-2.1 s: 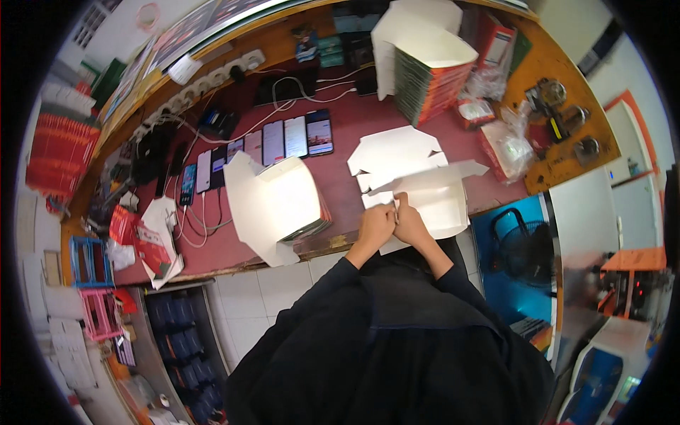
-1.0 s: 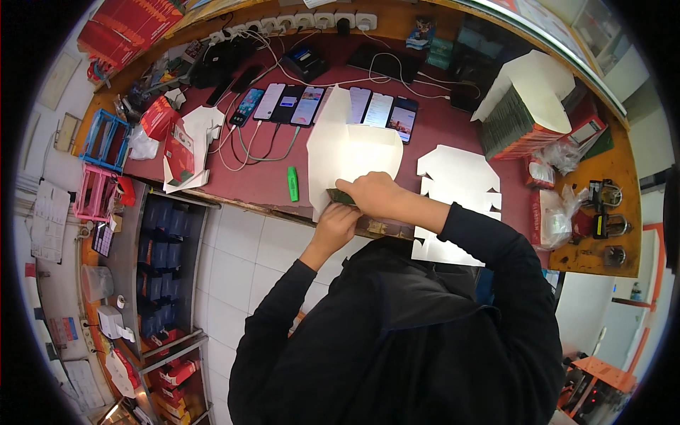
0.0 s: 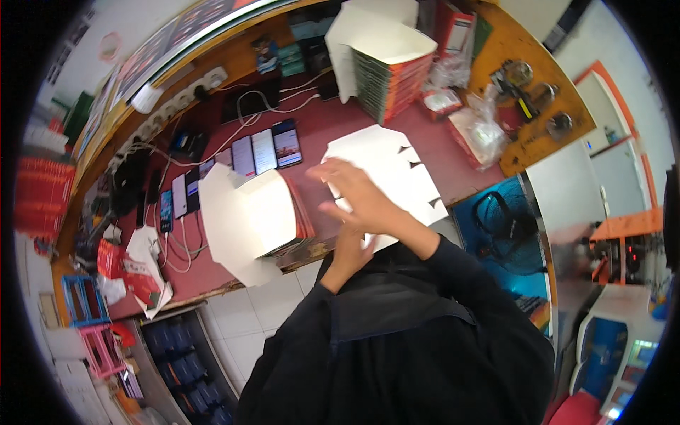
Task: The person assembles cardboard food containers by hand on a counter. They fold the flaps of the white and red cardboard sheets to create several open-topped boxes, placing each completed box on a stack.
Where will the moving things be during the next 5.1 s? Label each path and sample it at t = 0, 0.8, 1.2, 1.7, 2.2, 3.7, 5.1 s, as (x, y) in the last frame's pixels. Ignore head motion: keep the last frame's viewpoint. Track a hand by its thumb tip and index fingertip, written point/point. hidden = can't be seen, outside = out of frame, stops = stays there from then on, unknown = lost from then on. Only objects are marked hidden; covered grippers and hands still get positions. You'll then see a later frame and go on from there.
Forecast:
white, red and green cardboard food box: (389, 176) (386, 177) (372, 196) (384, 190) (385, 193) (396, 242) (412, 188)
left hand: (376, 240)/(372, 222) (391, 229)/(393, 212) (364, 199)/(367, 182) (381, 198)/(377, 175) (394, 207)/(394, 182) (388, 249)/(399, 247) (376, 219)/(373, 201)
right hand: (327, 207)/(315, 175) (399, 204)/(414, 184) (408, 218)/(411, 198) (400, 245)/(411, 223) (397, 238)/(415, 211) (398, 234)/(392, 217) (365, 193)/(372, 187)

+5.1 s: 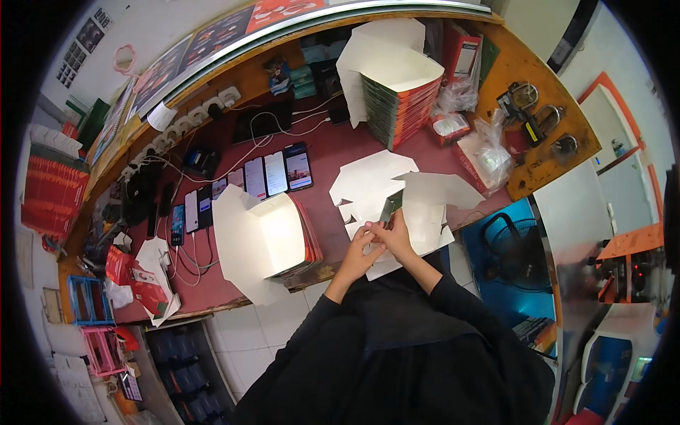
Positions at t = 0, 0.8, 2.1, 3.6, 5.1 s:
white, red and green cardboard food box: (419, 215) (407, 216) (414, 241) (255, 242) (280, 238)
white, red and green cardboard food box: (374, 189) (374, 189) (374, 189) (374, 189) (387, 211)
left hand: (382, 245)/(380, 227) (371, 224)/(371, 219) (375, 240)/(377, 222) (297, 268)/(292, 265) (407, 255)/(406, 231)
right hand: (372, 219)/(379, 213) (379, 207)/(384, 200) (376, 232)/(378, 217) (281, 264)/(266, 258) (479, 240)/(483, 215)

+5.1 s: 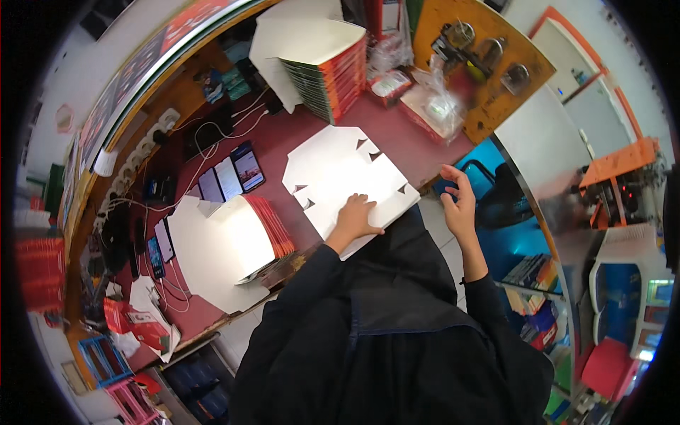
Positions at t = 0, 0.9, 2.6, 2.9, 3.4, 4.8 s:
white, red and green cardboard food box: (348, 186) (345, 183) (359, 178) (359, 183) (380, 248) (370, 209)
left hand: (377, 225)/(371, 201) (351, 198)/(350, 201) (364, 195)/(371, 180) (369, 205)/(375, 182) (369, 252)/(381, 257) (349, 220)/(340, 211)
right hand: (444, 193)/(441, 165) (372, 231)/(370, 209) (387, 230)/(379, 210) (365, 229)/(367, 186) (385, 230)/(379, 217) (344, 194)/(344, 194)

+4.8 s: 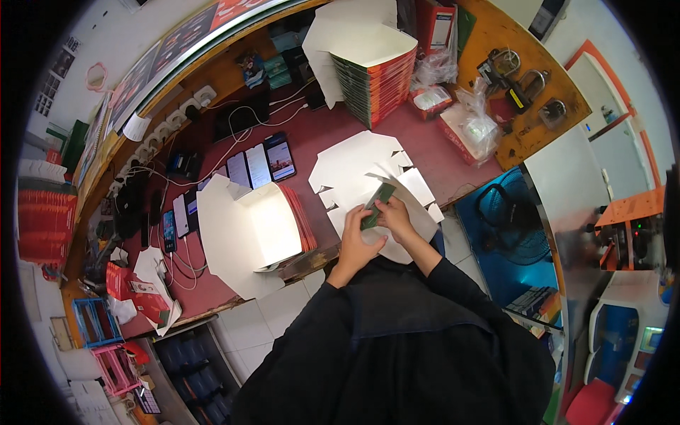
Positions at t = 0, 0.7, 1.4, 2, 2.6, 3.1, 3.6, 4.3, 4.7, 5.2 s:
white, red and green cardboard food box: (397, 218) (396, 218) (404, 206) (413, 216) (289, 182) (254, 219) (250, 223) (262, 224) stops
white, red and green cardboard food box: (359, 175) (359, 175) (359, 175) (359, 175) (359, 175) (359, 175) (359, 175) (374, 189) (375, 187) (367, 181)
left hand: (375, 225)/(367, 215) (364, 213)/(366, 207) (369, 186)/(360, 179) (369, 212)/(372, 202) (300, 258)/(291, 244) (287, 261)/(281, 258) (292, 260)/(291, 254) (402, 243)/(400, 209) (385, 214)/(376, 213) (398, 222)/(397, 222)
right hand: (372, 199)/(372, 199) (374, 200)/(378, 191) (370, 223)/(372, 211) (365, 215)/(368, 203) (298, 229)/(277, 215) (268, 258)/(264, 251) (282, 253)/(269, 250) (442, 159)/(439, 140) (439, 203)/(439, 195) (431, 198)/(415, 189)

